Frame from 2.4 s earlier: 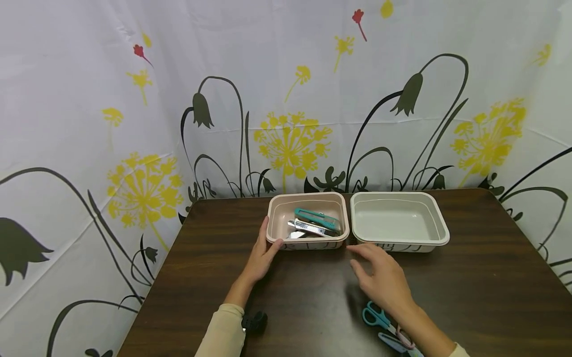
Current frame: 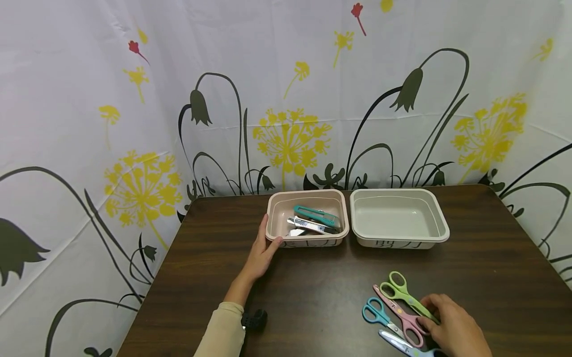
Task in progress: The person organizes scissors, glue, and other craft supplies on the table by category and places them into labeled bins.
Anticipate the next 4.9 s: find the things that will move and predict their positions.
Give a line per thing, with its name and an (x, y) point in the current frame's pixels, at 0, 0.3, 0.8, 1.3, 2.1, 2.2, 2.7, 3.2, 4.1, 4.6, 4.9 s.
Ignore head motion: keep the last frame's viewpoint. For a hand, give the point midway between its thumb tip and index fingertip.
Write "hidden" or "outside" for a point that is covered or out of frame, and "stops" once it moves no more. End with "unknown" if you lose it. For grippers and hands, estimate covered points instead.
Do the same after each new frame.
green scissors: (405, 296) (405, 297) (405, 293) (400, 270) (400, 219) (401, 215) (394, 214) (387, 223) (385, 228) stops
right hand: (403, 312) (404, 312) (407, 307) (403, 280) (401, 230) (402, 226) (393, 217) (385, 216) (381, 218) stops

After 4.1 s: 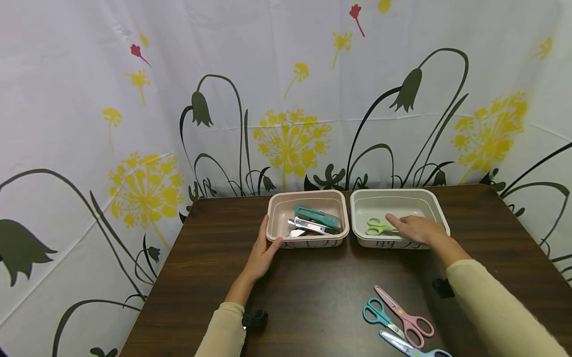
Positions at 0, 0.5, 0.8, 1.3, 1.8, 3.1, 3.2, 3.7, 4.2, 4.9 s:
right hand: (381, 218) (380, 219) (380, 219) (381, 218) (374, 211) (383, 308) (385, 311) (391, 317) stops

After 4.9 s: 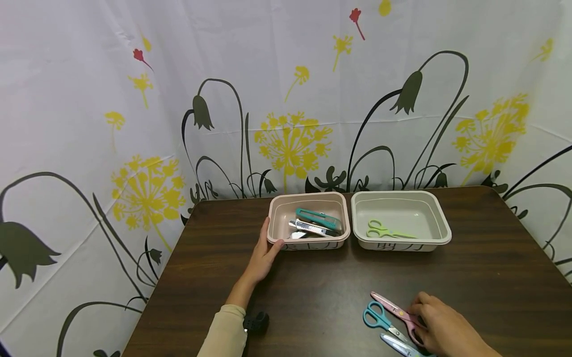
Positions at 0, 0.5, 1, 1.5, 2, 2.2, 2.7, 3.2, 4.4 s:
pink scissors: (403, 315) (402, 294) (404, 249) (398, 226) stops
right hand: (395, 322) (396, 298) (400, 257) (390, 231) (386, 226) (385, 226) stops

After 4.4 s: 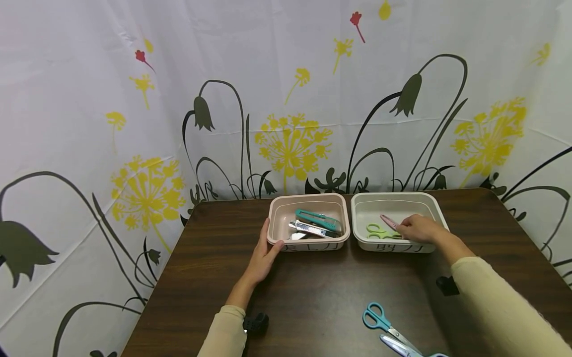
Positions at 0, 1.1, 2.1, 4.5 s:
right hand: (386, 231) (390, 220) (388, 328) (402, 350)

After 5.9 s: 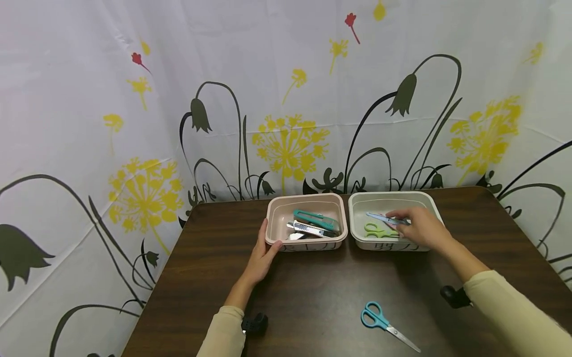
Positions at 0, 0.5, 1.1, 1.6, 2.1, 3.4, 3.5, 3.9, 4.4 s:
right hand: (379, 220) (381, 220) (384, 226) (382, 223) (378, 219) (363, 280) (362, 289) (366, 313) (376, 330)

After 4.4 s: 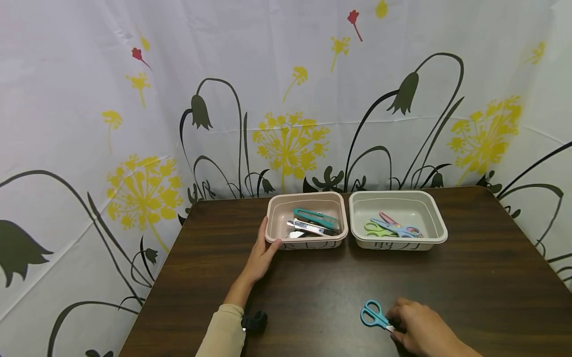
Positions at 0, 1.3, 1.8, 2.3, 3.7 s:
teal-handled scissors: (385, 323) (386, 327) (395, 278) (401, 233) (395, 226)
right hand: (375, 328) (378, 328) (384, 278) (391, 232) (382, 223)

